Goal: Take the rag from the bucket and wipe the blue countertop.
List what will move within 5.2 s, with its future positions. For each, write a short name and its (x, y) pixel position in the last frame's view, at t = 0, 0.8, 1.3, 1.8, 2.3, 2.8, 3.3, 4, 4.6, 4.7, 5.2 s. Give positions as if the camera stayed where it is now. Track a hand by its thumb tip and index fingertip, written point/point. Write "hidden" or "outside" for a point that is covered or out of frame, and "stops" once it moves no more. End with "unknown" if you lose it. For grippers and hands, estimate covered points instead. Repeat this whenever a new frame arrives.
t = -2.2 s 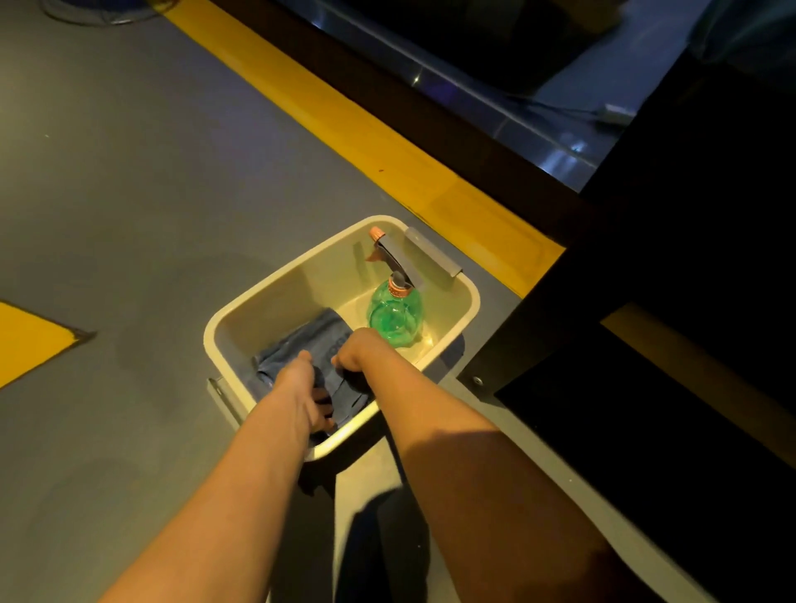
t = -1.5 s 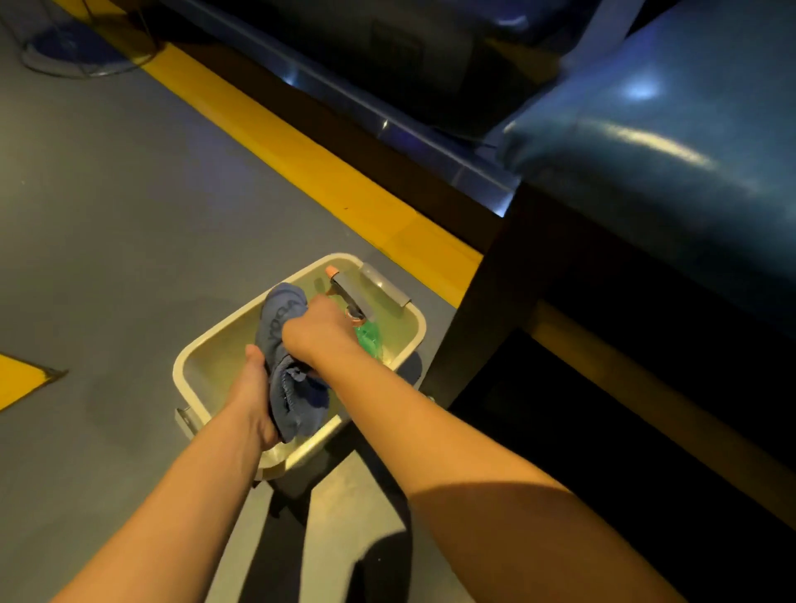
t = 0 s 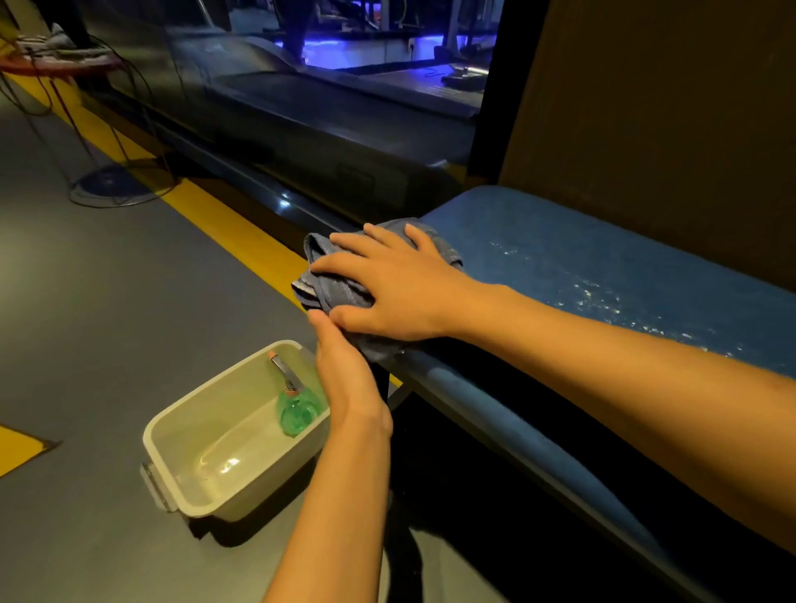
blue-gray rag: (346, 286) (516, 193) (476, 227) (488, 301) (573, 218) (617, 270) (614, 362) (695, 255) (791, 356) (794, 389) outside
left hand: (316, 304)/(346, 292) (385, 286)/(314, 290) (374, 290)/(319, 289) (492, 305)/(422, 256) (520, 336)/(478, 313) (521, 335)/(476, 307) (554, 336)/(506, 284) (768, 483)/(634, 413) (724, 493)/(588, 429) (720, 497)/(584, 434) (745, 467)/(683, 385)
right hand: (326, 308)/(306, 256) (507, 185)/(518, 175) (457, 229)/(459, 212) (512, 332)/(466, 297) (580, 228)/(570, 212) (616, 280)/(595, 258) (637, 432)/(574, 378) (696, 270)/(682, 247) (782, 385)/(742, 344) outside/(730, 368) outside

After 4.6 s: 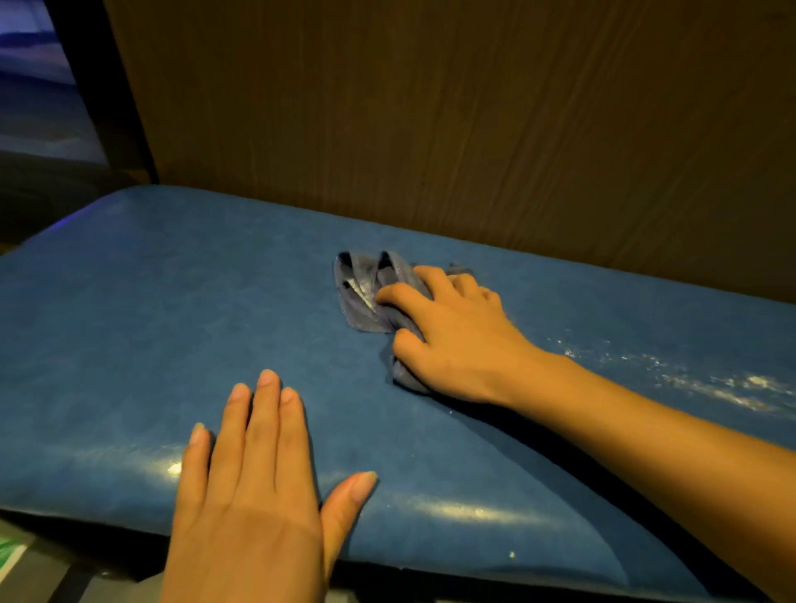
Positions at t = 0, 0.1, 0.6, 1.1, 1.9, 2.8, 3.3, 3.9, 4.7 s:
blue-gray rag: (383, 302) (369, 337) (434, 452) (440, 310) (519, 272) (566, 428) (597, 420) (636, 407) (611, 267)
left hand: (354, 451)/(271, 435) (354, 456)/(272, 440) (333, 435)/(303, 367) (592, 490)/(461, 419) (618, 549)/(477, 426) (572, 581)/(481, 424) (511, 529)/(461, 434) (707, 511)/(647, 457) (654, 536)/(626, 488)
right hand: (394, 325)/(375, 296) (388, 365)/(361, 324) (483, 541)/(429, 468) (460, 332)/(428, 292) (533, 286)/(518, 270) (613, 507)/(574, 428) (582, 465)/(582, 411) (674, 469)/(625, 405) (625, 274)/(602, 254)

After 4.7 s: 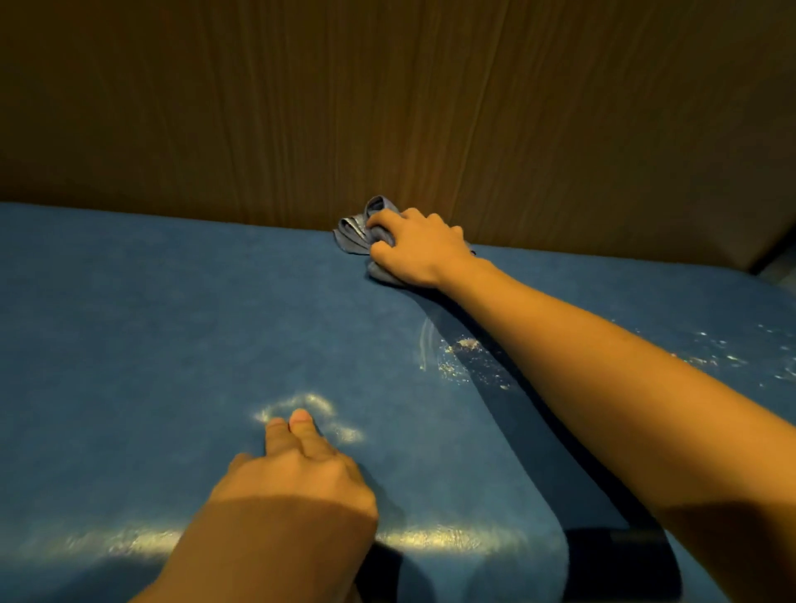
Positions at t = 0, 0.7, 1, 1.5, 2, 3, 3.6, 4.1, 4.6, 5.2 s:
blue-gray rag: (372, 236) (396, 364) (471, 413) (427, 264) (482, 256) (621, 425) (532, 287) (589, 254) (602, 328) (789, 430)
left hand: (301, 538)/(278, 487) (466, 461)/(349, 346) (513, 485)/(401, 394) (489, 480)/(384, 419) (494, 485)/(391, 411) (676, 513)/(513, 426) (696, 510)/(552, 414) (691, 509)/(553, 417) (666, 499)/(511, 461) outside/(647, 391)
right hand: (377, 242)/(369, 223) (423, 429)/(393, 381) (513, 489)/(470, 420) (442, 281)/(423, 252) (493, 266)/(480, 249) (667, 489)/(622, 420) (542, 305)/(522, 276) (598, 256)/(593, 245) (619, 355)/(586, 325) outside/(775, 421)

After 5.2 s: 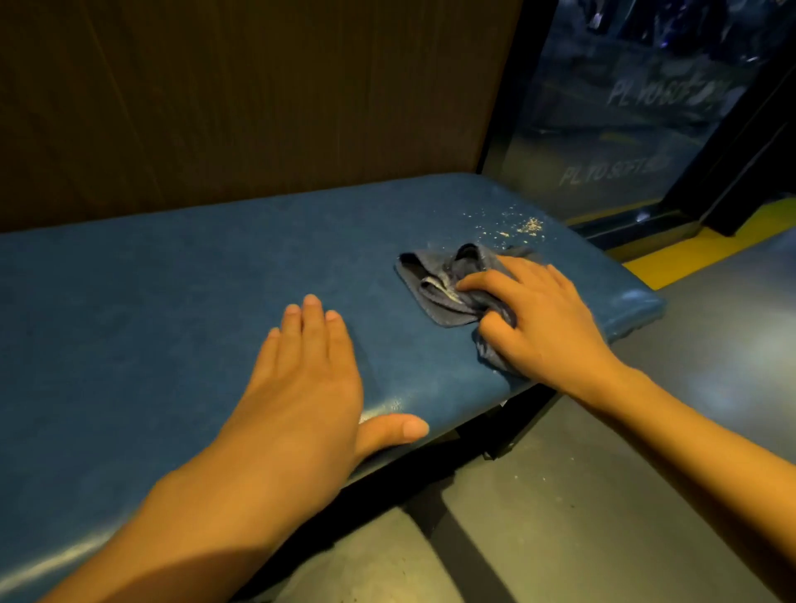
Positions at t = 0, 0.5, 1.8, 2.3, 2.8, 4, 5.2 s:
blue-gray rag: (458, 291) (533, 254) (438, 205) (425, 164) (501, 187) (594, 256) (614, 263)
left hand: (448, 415)/(338, 300) (470, 402)/(397, 297) (461, 345)/(405, 244) unknown
right hand: (486, 311)/(458, 287) (545, 273)/(536, 252) (438, 212)/(426, 194) (419, 184)/(418, 175) (510, 195)/(489, 186) (612, 268)/(587, 256) (625, 279)/(598, 269)

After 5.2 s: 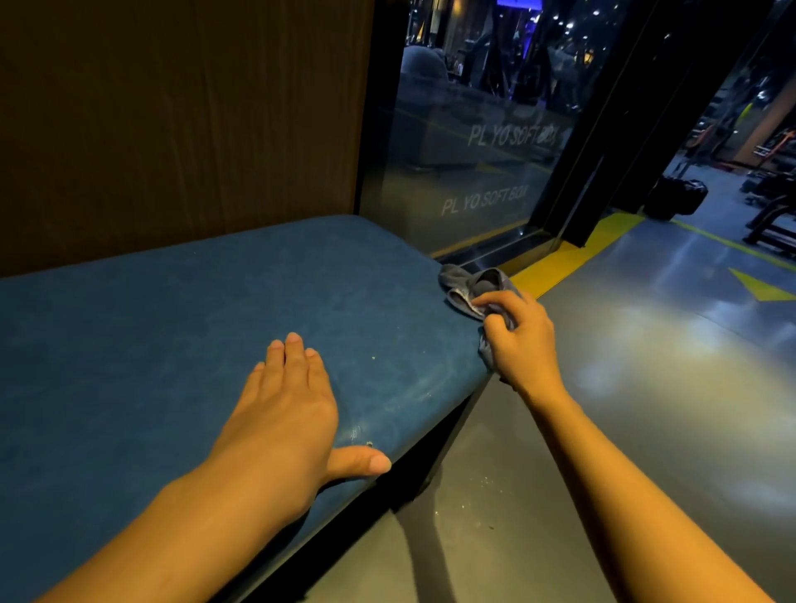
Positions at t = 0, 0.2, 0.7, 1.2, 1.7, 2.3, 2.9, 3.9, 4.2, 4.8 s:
blue-gray rag: (479, 298) (487, 304) (411, 344) (347, 253) (246, 236) (212, 346) (275, 376) (11, 447) (129, 300) outside
left hand: (387, 454)/(311, 342) (388, 456)/(312, 342) (292, 481)/(229, 333) (244, 407)/(180, 316) (257, 419)/(174, 319) outside outside unknown
right hand: (490, 314)/(467, 305) (495, 316)/(481, 300) (345, 335)/(370, 300) (277, 240)/(297, 231) (180, 231)/(170, 227) (217, 362)/(203, 360) (255, 408)/(252, 382) outside (40, 318)/(97, 277) outside

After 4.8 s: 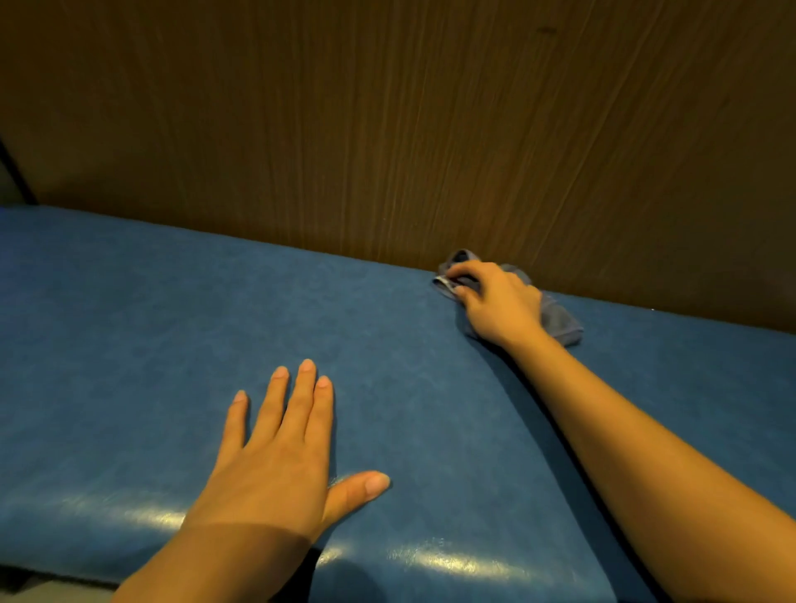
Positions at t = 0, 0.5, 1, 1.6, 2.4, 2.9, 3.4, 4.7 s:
blue-gray rag: (504, 288) (455, 354) (509, 443) (376, 338) (155, 304) (263, 406) (53, 399) outside
left hand: (375, 439)/(303, 460) (389, 505)/(331, 358) (373, 433)/(330, 357) (78, 384)/(48, 326) (21, 374)/(34, 319) (21, 385)/(37, 334) outside outside
right hand: (455, 285)/(444, 272) (423, 369)/(402, 329) (426, 486)/(423, 424) (298, 324)/(316, 272) (102, 320)/(91, 293) (203, 457)/(197, 399) outside outside

